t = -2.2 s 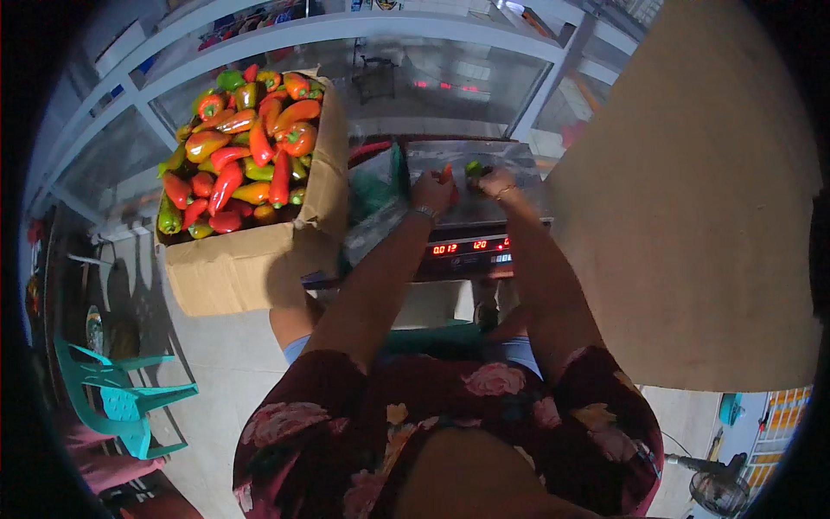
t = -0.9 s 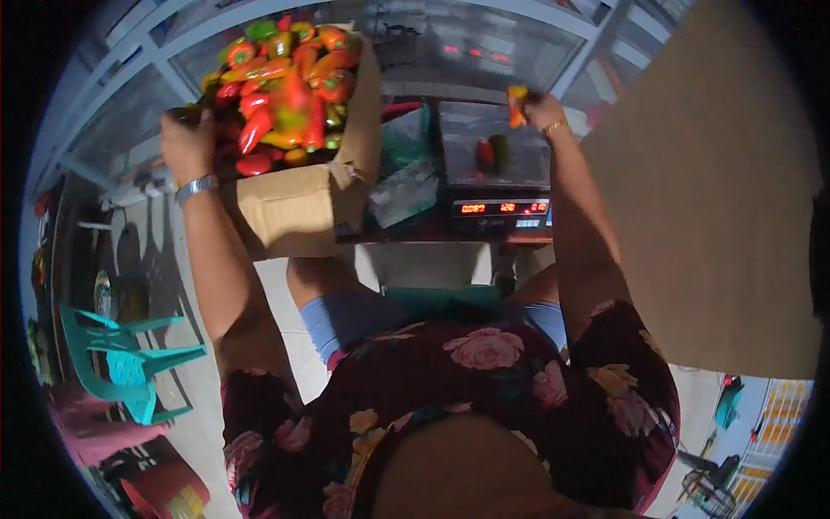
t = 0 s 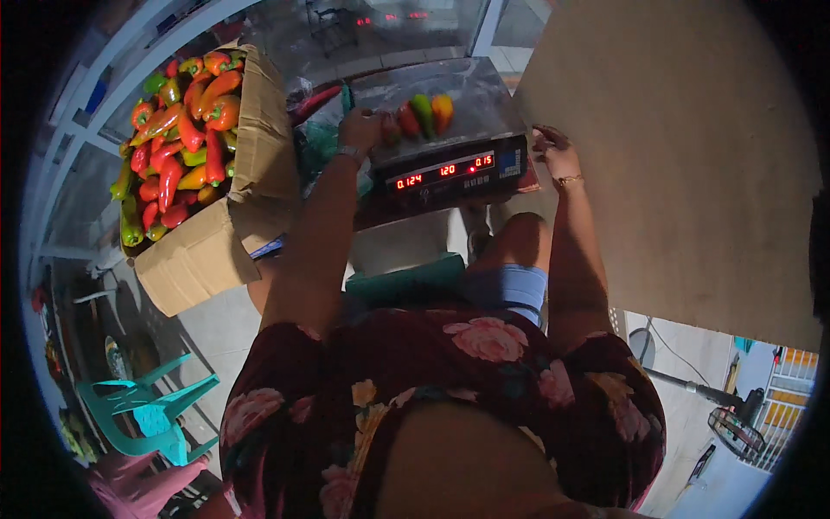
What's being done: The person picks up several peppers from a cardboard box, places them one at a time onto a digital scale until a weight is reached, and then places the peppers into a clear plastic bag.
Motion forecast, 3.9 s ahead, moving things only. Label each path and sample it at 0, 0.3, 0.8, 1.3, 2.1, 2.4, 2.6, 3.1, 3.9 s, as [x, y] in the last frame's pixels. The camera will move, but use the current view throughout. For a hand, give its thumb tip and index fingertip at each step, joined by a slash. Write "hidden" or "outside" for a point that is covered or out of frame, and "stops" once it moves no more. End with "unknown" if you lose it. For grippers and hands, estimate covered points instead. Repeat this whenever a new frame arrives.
orange pepper with green tinge: [389, 128] [388, 129] [388, 129] [388, 129] [388, 129] [403, 113] [415, 101] [592, 123] [529, 106]
long red pepper: hidden hidden hidden [138, 209] [188, 147] [340, 131] [356, 134] [388, 125] [387, 130]
left hand: [384, 110]/[369, 113] [340, 120]/[332, 124] [344, 136]/[338, 139] [167, 192]/[154, 187] [199, 139]/[193, 120] [356, 128]/[336, 110] [366, 127]/[343, 120] [384, 111]/[355, 109] [374, 112]/[357, 119]
right hand: [535, 133]/[534, 128] [545, 148]/[543, 144] [539, 153]/[538, 148] [530, 134]/[524, 144] [429, 111]/[431, 107] [389, 129]/[395, 121] [421, 110]/[425, 108] [600, 136]/[601, 132] [537, 117]/[539, 115]

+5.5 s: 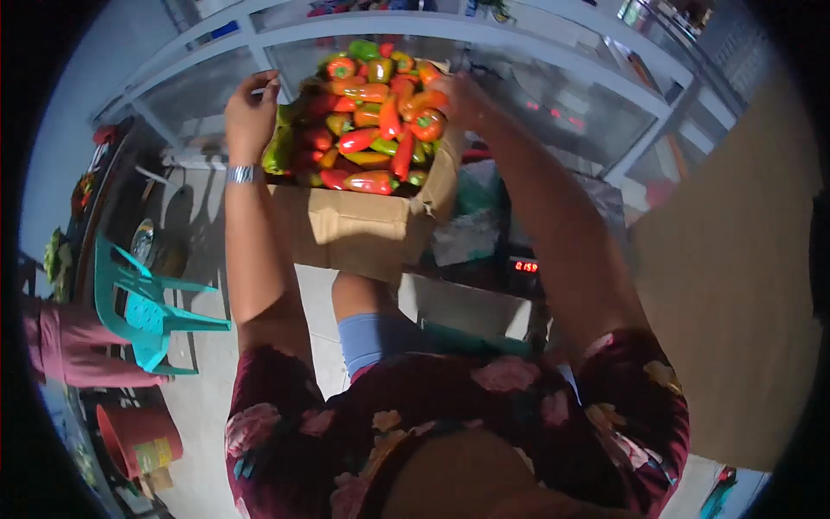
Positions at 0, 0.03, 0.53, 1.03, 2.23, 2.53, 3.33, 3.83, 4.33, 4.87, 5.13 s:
small red pepper: [546, 216] [546, 216] [546, 216] [546, 216] [523, 189] [529, 172] hidden hidden hidden hidden hidden
tapered orange pepper: [431, 75] [431, 75] [609, 187] [594, 214] [544, 220] [544, 220] [544, 220] [544, 220] [544, 220] [544, 220] [553, 215]
long orange and green pepper: [367, 92] [367, 92] [367, 92] [367, 92] [367, 92] [367, 92] [355, 83] [556, 115] [398, 151] [398, 174] [398, 174]
plump red-orange pepper: [341, 69] [341, 69] [341, 69] [341, 69] [341, 69] [341, 69] [341, 69] [350, 68] [361, 68] [519, 188] [520, 198]
left hand: [269, 83]/[270, 76] [277, 85]/[277, 77] [549, 193]/[541, 182] [538, 203]/[529, 194] [517, 167]/[519, 174] [533, 173]/[531, 163] [324, 114]/[314, 110] [350, 63]/[329, 51] [348, 52]/[363, 58] [520, 211]/[518, 184] [519, 214]/[520, 192]
right hand: [441, 101]/[431, 87] [441, 100]/[431, 83] [604, 184]/[607, 177] [592, 213]/[592, 207] [631, 217]/[630, 220] [594, 197]/[594, 198] [371, 91]/[366, 75] [549, 111]/[547, 107] [398, 160]/[407, 139] [550, 209]/[555, 182] [535, 225]/[536, 203]

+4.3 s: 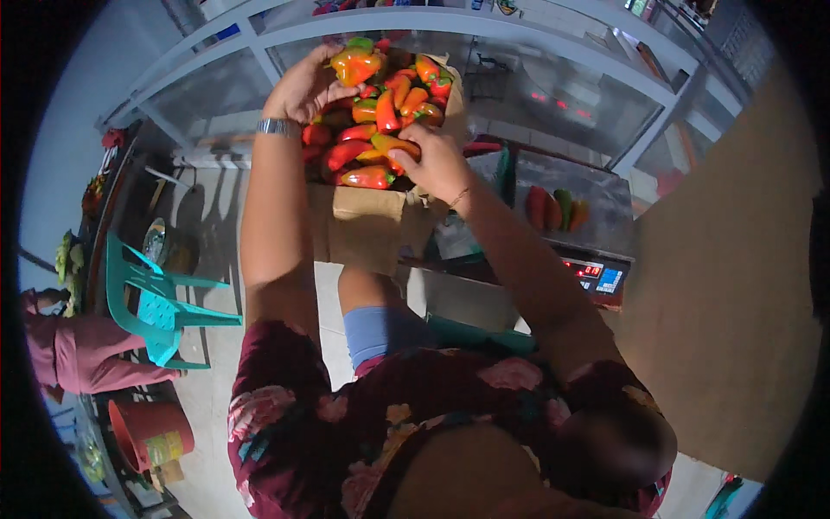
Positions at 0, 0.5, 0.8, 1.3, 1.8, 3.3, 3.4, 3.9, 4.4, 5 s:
tapered orange pepper: [552, 214] [552, 214] [560, 208] [575, 197] [690, 257] [620, 233] [621, 237] [623, 244] [610, 238] [602, 213]
long orange and green pepper: [396, 145] [398, 168] stops
plump red-orange pepper: [355, 65] [523, 180] [526, 190] [525, 188] [561, 213] stops
left hand: [342, 49]/[359, 54] [522, 203]/[521, 176] [522, 206]/[524, 184] [533, 195]/[521, 180] [564, 227]/[544, 184] [554, 220]/[541, 193] [553, 221]/[542, 192] [554, 221]/[541, 183] [556, 216]/[545, 189] [553, 219]/[544, 194]
right hand: [397, 154]/[406, 133] [556, 202]/[562, 174] [542, 218]/[543, 195] [576, 213]/[584, 201] [685, 275]/[693, 272] [616, 249]/[625, 246] [615, 252]/[624, 250] [618, 258]/[628, 255] [603, 251]/[613, 247] [591, 228]/[603, 226]

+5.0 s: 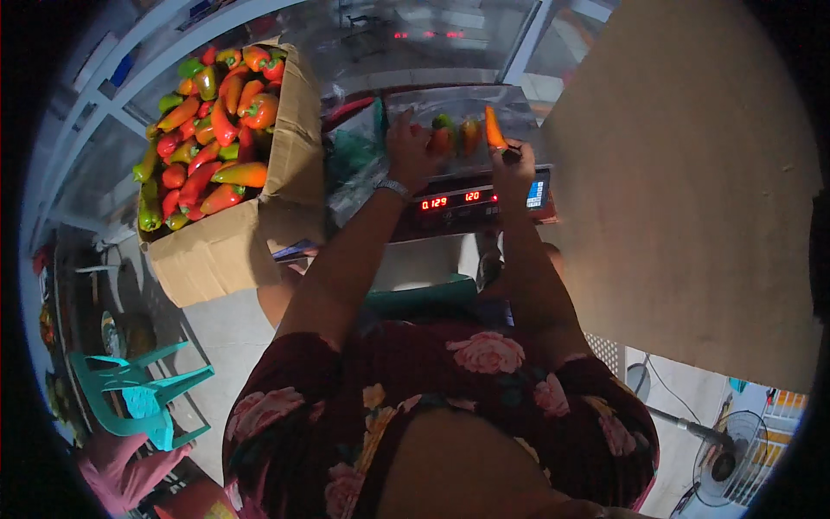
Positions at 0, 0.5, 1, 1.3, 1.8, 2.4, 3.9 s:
green pepper: [442, 126] [442, 126] [452, 94] [400, 96] [243, 128] [461, 119] [465, 136]
small yellow-orange pepper: [469, 136] [469, 136] [469, 136] [469, 136] [469, 136] [506, 109] hidden
tapered orange pepper: [494, 130] [501, 128] [490, 146] stops
left hand: [446, 153]/[427, 130] [447, 116]/[424, 104] [433, 76]/[412, 73] [356, 51]/[334, 33] [238, 133]/[229, 107] [469, 107]/[457, 97] [266, 145]/[242, 125]
right hand: [491, 149]/[504, 143] [504, 143]/[511, 137] [484, 154]/[502, 147] [575, 180]/[575, 178] [516, 165]/[520, 159] [506, 99]/[514, 103] [511, 123]/[512, 120]

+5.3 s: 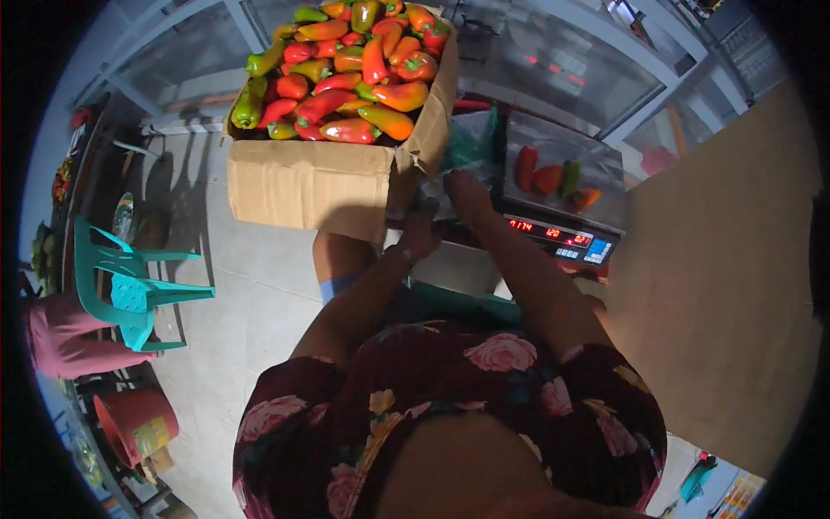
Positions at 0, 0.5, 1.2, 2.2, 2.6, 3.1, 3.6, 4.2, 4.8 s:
clear plastic bag: [438, 197] [469, 186] [503, 154] [573, 228] [572, 236] [559, 235] [547, 245] [548, 250] [492, 286]
left hand: [441, 224]/[438, 204] [460, 204]/[442, 176] [458, 211]/[450, 185] [578, 185]/[556, 177] [549, 186]/[537, 173] [469, 217]/[473, 219] [476, 210]/[478, 213] [455, 200]/[456, 210] [529, 283]/[526, 263]
right hand: [453, 191]/[449, 186] [523, 144]/[517, 140] [556, 107]/[552, 107] [654, 200]/[624, 179] [630, 202]/[626, 202] [651, 232]/[654, 219] [613, 248]/[612, 254] [638, 258]/[636, 257] [550, 262]/[545, 261]

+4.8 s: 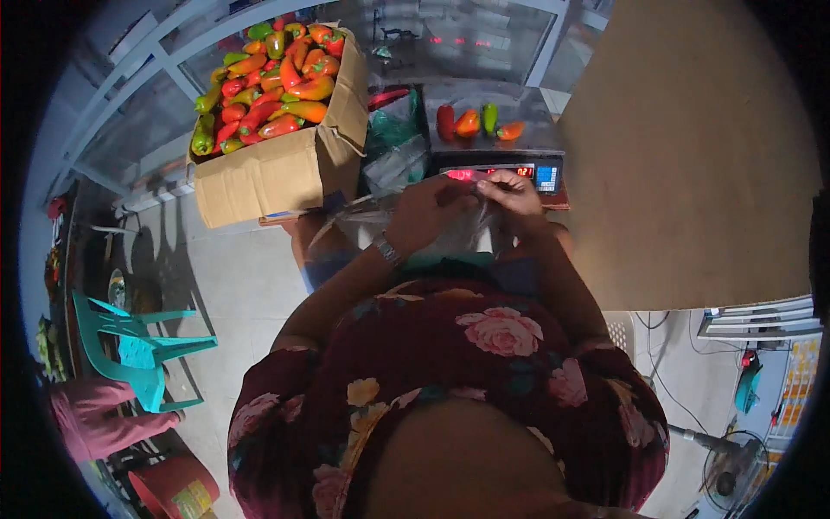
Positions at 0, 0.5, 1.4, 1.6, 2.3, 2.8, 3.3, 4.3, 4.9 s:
green pepper: [489, 118] [489, 118] [489, 118] [489, 118] [489, 118] [489, 118] [489, 118] [425, 119] [405, 122]
long red pepper: [446, 122] [446, 122] [446, 122] [446, 122] [446, 122] [446, 122] [411, 135] hidden hidden
tapered orange pepper: [510, 131] [510, 131] [510, 131] [510, 131] [510, 131] [510, 131] [510, 131] [417, 140] hidden
plump red-orange pepper: [468, 123] [468, 123] [468, 123] [468, 123] [472, 98] [400, 154] hidden hidden hidden
clear plastic bag: [434, 221] [446, 207] [430, 198] [443, 175] [421, 147] [411, 150] [399, 149] [396, 156] [393, 150]
left hand: [465, 205]/[459, 191] [422, 187]/[424, 181] [408, 192]/[403, 171] [433, 183]/[432, 165] [404, 166]/[404, 138] [403, 149]/[401, 131] [405, 137]/[402, 108] [397, 148]/[391, 116] [388, 127]/[386, 103]
right hand: [483, 185]/[478, 186] [470, 192]/[475, 195] [457, 202]/[455, 188] [448, 187]/[450, 169] [473, 118]/[479, 91] [441, 119]/[442, 108] [408, 136]/[407, 126] [436, 113]/[417, 119] [409, 134]/[409, 127]

